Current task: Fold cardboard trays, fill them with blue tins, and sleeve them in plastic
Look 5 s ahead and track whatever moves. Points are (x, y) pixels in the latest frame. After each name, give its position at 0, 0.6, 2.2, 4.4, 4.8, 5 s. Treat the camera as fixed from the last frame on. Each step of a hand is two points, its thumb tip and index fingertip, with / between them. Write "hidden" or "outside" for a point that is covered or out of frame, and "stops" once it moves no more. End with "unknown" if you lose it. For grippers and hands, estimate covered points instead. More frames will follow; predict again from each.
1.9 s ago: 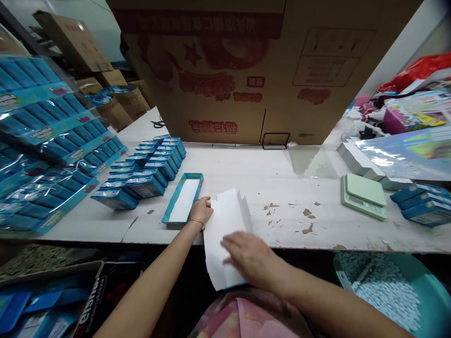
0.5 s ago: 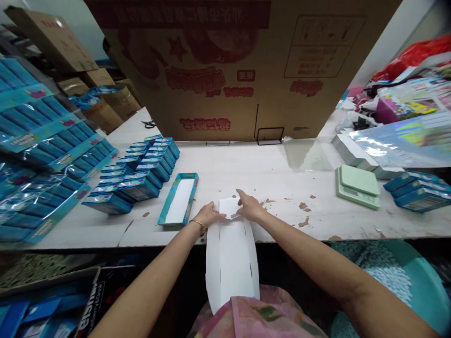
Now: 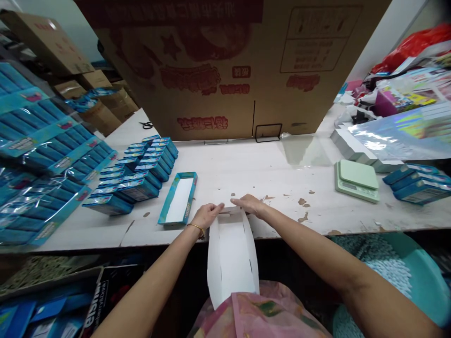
teal cardboard tray with white inside: (233, 255) (232, 256) (241, 221) (182, 189) stops
teal cardboard tray with white inside: hidden hidden hidden (393, 131) (321, 140) (273, 190)
left hand: (223, 205)/(219, 215) (217, 223)/(221, 212) (218, 225)/(232, 212) unknown
right hand: (230, 203)/(237, 212) (235, 219)/(231, 214) unknown

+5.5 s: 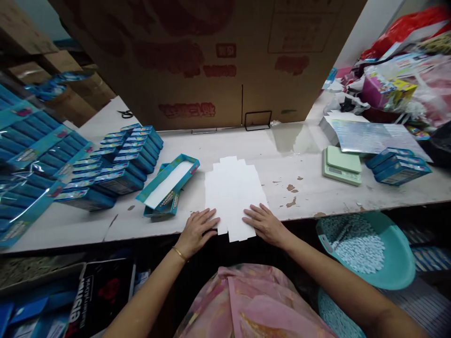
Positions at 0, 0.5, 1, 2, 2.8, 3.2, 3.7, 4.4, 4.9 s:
teal cardboard tray with white inside: (234, 197) (230, 194) (231, 195) (225, 186) (220, 184) (219, 186) (216, 189) (225, 193) (226, 229)
left hand: (215, 233)/(220, 221) (220, 216)/(221, 221) (220, 217)/(220, 224) (231, 214)/(226, 220) (221, 207)/(223, 208) (225, 213)/(226, 213) (226, 217)/(226, 217) (206, 202)/(190, 190) (202, 202)/(208, 194)
right hand: (254, 229)/(241, 220) (246, 232)/(234, 223) (249, 215)/(247, 217) (241, 218)/(235, 219) (240, 209)/(230, 203) (236, 211)/(229, 211) (234, 207)/(236, 212) (229, 225)/(227, 224) (216, 231)/(212, 228)

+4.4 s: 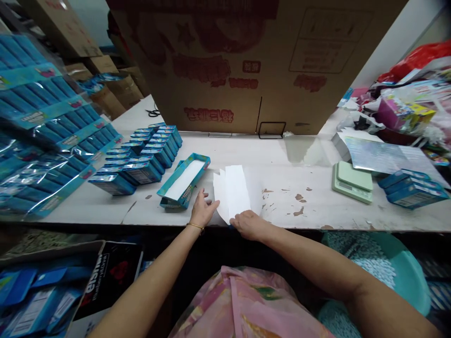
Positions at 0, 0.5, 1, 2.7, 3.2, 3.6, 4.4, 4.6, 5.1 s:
teal cardboard tray with white inside: (236, 193) (234, 229) (242, 236) (245, 241) (230, 200) (231, 197) (240, 197) (242, 194) (237, 199)
left hand: (218, 199)/(205, 187) (214, 199)/(220, 193) (224, 199)/(224, 208) (229, 203)/(228, 199) (237, 226)/(239, 208) (230, 212)/(229, 208) (239, 207)/(240, 199) (238, 202)/(239, 195) (237, 205)/(232, 201)
right hand: (237, 224)/(235, 224) (226, 228)/(222, 224) (248, 192)/(243, 194) unknown

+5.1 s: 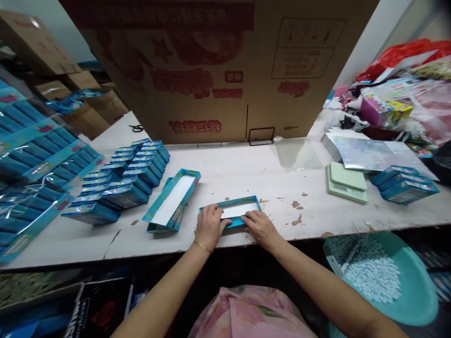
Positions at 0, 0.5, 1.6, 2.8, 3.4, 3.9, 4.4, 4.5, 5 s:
teal cardboard tray with white inside: (173, 198) (173, 198) (206, 180) (223, 171) stops
teal cardboard tray with white inside: (233, 213) (230, 215) (247, 163) stops
bunch of four blue tins: (131, 191) (131, 191) (131, 191) (125, 193) (139, 195) (129, 216) (126, 221) (125, 221) (165, 185)
left hand: (232, 221)/(227, 217) (230, 231)/(224, 232) (135, 216)/(138, 213) (116, 209)/(100, 204) (140, 210)/(108, 190) (136, 233)/(93, 215) (129, 238)/(104, 217) (132, 240)/(104, 219) (176, 199)/(132, 184)
right hand: (245, 227)/(241, 220) (244, 224)/(247, 223) (212, 187)/(214, 193) (111, 199)/(114, 182) (123, 168)/(124, 163) (118, 188)/(122, 185) (129, 193)/(121, 200) (130, 194)/(121, 200) (168, 162)/(159, 167)

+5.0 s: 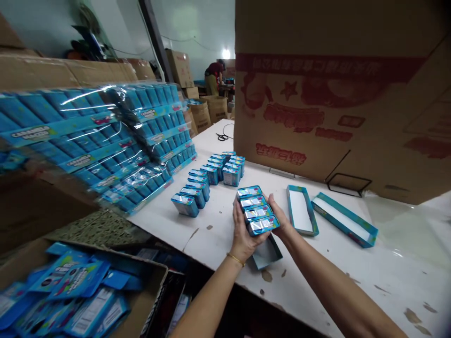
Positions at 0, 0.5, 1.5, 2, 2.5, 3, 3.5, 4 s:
pair of blue tins: (187, 202) (187, 202) (187, 202) (187, 202) (192, 203) (210, 240) (266, 272) (266, 247)
left hand: (269, 232)/(238, 201) (266, 228)/(241, 202) (255, 239)/(239, 218) (245, 241)/(233, 221) (177, 191)/(181, 188) (200, 243)/(200, 231) (225, 277)/(221, 265) (256, 267)/(253, 256)
right hand: (270, 192)/(253, 190) (263, 194)/(254, 190) (253, 196)/(248, 189) (250, 247)/(239, 215) (188, 203)/(199, 192) (210, 252)/(203, 226) (274, 302)/(266, 246) (274, 266)/(261, 235)

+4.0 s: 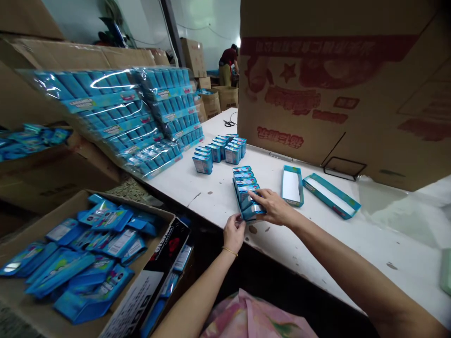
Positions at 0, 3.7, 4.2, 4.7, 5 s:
teal cardboard tray with white inside: (247, 204) (266, 230) stops
pair of blue tins: (251, 204) (269, 235) stops
clear plastic sleeve: hidden (233, 215) (233, 219) (246, 204) (226, 197)
left hand: (243, 222)/(242, 215) (240, 213)/(245, 221) (255, 231)/(239, 240) (232, 207)/(240, 199) (196, 180)/(201, 177)

